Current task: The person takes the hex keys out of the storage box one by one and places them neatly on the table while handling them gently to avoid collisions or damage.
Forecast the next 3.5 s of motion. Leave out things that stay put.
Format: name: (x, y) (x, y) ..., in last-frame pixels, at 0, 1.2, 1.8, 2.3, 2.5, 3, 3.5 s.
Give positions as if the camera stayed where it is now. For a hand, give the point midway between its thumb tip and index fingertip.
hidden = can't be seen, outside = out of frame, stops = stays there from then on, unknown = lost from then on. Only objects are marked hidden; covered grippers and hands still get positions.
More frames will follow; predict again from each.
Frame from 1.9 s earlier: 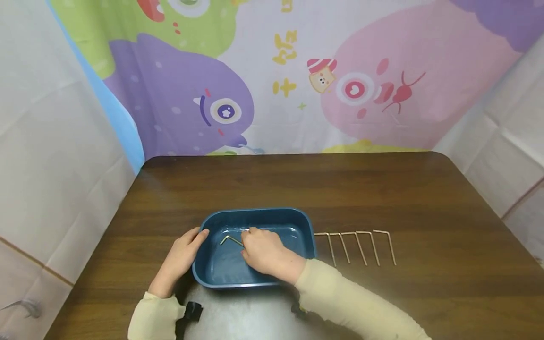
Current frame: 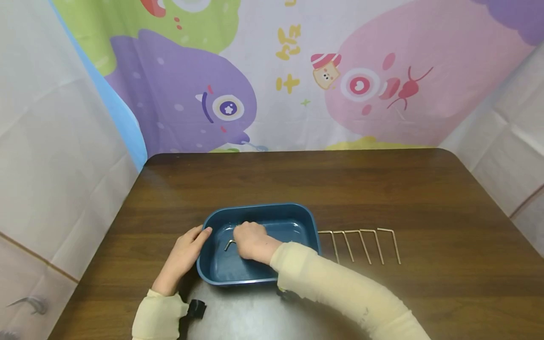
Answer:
L-shaped metal hex key: (235, 243) (259, 229) (317, 222) (385, 209) (397, 211) (407, 225) (410, 235)
right hand: (240, 240) (260, 228) (315, 222) (377, 210) (388, 213) (397, 226) (401, 233)

